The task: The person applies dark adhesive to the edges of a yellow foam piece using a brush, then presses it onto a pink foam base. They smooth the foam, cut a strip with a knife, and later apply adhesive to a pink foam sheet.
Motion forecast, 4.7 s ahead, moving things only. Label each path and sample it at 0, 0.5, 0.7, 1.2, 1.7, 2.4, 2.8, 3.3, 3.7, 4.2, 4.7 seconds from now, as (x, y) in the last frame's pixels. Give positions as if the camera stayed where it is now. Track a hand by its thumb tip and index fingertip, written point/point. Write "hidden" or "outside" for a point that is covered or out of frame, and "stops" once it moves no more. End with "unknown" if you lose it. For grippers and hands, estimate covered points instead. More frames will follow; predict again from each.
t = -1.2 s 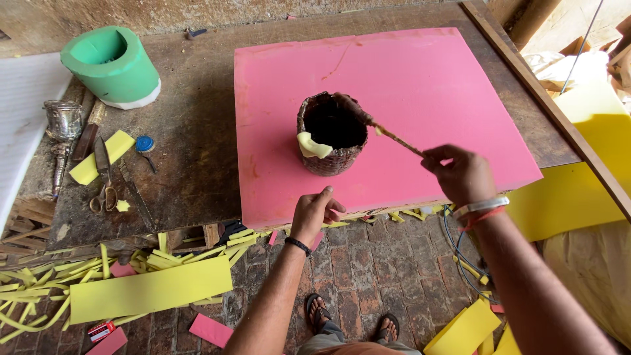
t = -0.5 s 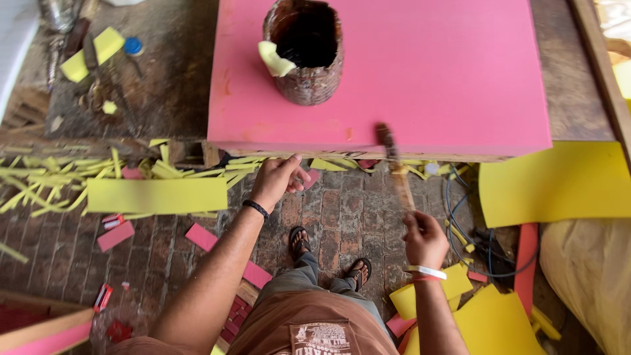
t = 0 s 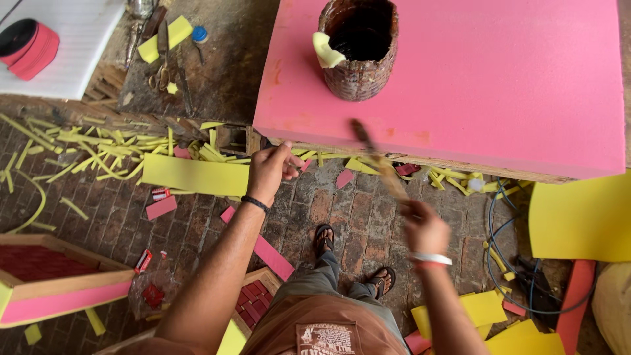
wooden-handled glue brush: (380, 161) (526, 191) (438, 185) (564, 200) outside outside (419, 166) (299, 128) (329, 145) (520, 186) (539, 105)
brown crusted adhesive pot with foam grip: (358, 47) (358, 47) (358, 47) (358, 47) (358, 47) (358, 47) (358, 47) (358, 47) (358, 47) (365, 49) (389, 43)
left hand: (286, 144)/(295, 163) (347, 148)/(352, 165) (393, 151)/(397, 167) (421, 160)/(423, 176) (436, 172)/(434, 193) (432, 174)/(432, 194) (361, 151)/(369, 169) (283, 153)/(295, 168) (288, 125)/(297, 143) (340, 38)/(344, 78) (363, 48)/(359, 70)
right hand: (407, 207)/(408, 202) (510, 242)/(515, 237) (480, 240)/(482, 238) (571, 251)/(573, 251) outside outside (449, 211)/(450, 208) (344, 149)/(334, 144) (378, 172)/(375, 166) (526, 237)/(519, 237) (584, 160)/(584, 152)

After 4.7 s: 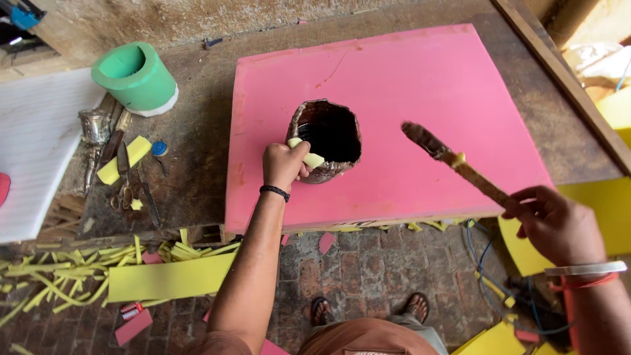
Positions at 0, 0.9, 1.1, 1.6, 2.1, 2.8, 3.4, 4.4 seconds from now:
wooden-handled glue brush: (459, 165) (507, 112) (502, 105) (475, 67) (466, 46) (480, 64) (463, 41) (524, 104)
brown crusted adhesive pot with foam grip: (324, 141) (423, 93) (429, 86) (423, 97) (434, 90) (443, 91) (435, 92) (455, 101)
left hand: (305, 145)/(306, 162) (397, 97)/(398, 116) (403, 95)/(405, 112) (393, 111)/(396, 121) (401, 103)/(407, 121) (414, 104)/(419, 124) (408, 108)/(411, 129) (451, 113)/(448, 137)
right hand: (510, 205)/(507, 197) (580, 133)/(566, 132) (541, 131)/(538, 133) (504, 87)/(505, 95) (493, 62)/(493, 62) (508, 85)/(509, 84) (488, 55)/(485, 58) (587, 111)/(579, 114)

